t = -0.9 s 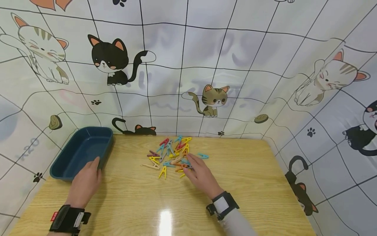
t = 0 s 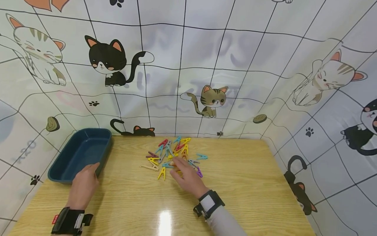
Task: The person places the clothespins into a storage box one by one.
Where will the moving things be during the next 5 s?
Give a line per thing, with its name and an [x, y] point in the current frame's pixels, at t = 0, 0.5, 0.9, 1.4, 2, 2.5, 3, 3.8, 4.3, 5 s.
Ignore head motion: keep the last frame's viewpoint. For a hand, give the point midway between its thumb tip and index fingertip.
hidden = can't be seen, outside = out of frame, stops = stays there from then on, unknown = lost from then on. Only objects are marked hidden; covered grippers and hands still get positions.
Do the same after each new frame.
dark blue storage box: [81, 155] [87, 156] [94, 157] [100, 159] [100, 159] [100, 159] [104, 159] [119, 159] [127, 159] [133, 158]
left hand: [98, 169] [104, 171] [112, 172] [118, 171] [82, 171] [72, 179] [76, 179] [93, 177] [103, 175] [111, 173]
right hand: [173, 165] [170, 166] [165, 169] [160, 172] [166, 169] [168, 168] [167, 170] [166, 171] [168, 170] [169, 171]

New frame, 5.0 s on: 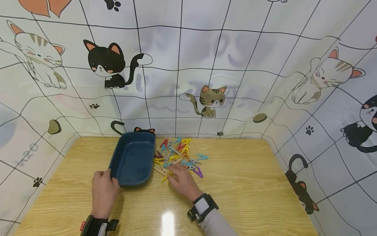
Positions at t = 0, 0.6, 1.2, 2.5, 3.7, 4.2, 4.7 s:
right hand: [169, 172] [179, 169] [194, 168] [205, 164] stops

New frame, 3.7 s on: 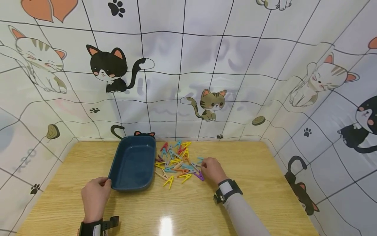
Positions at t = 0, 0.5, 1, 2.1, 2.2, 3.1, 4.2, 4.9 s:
gray clothespin: [196, 166] [196, 166] [196, 163] [173, 158] [168, 160] [147, 173] [138, 180] [138, 180]
right hand: [203, 168] [204, 168] [204, 166] [181, 163] [178, 164] [158, 174] [155, 177] [172, 169]

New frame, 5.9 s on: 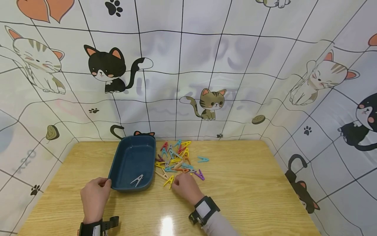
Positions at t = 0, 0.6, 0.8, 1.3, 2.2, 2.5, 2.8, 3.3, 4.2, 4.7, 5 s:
yellow clothespin: [169, 181] [169, 181] [170, 181] [172, 177] [164, 168] [157, 168] [151, 170] [146, 172] [138, 183] stops
right hand: [177, 187] [174, 190] [175, 190] [180, 185] [172, 176] [166, 177] [160, 179] [155, 179] [153, 178] [167, 175] [175, 173]

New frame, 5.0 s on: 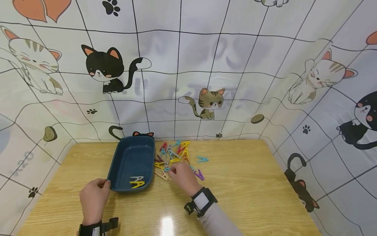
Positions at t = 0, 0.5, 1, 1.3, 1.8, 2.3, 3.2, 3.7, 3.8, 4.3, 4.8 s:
yellow clothespin: [187, 175] [187, 175] [187, 175] [187, 175] [184, 176] [188, 175] [187, 173] [177, 170] [175, 169] [163, 167] [153, 169]
right hand: [175, 174] [184, 178] [189, 183] [189, 183] [191, 185] [193, 184] [192, 181] [186, 180] [184, 179] [173, 176] [163, 178]

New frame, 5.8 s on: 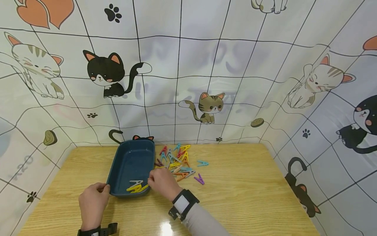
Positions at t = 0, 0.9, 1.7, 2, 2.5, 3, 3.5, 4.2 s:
right hand: [154, 182] [172, 177] [177, 175] [180, 176] [183, 181] [185, 183] [188, 183] [185, 180]

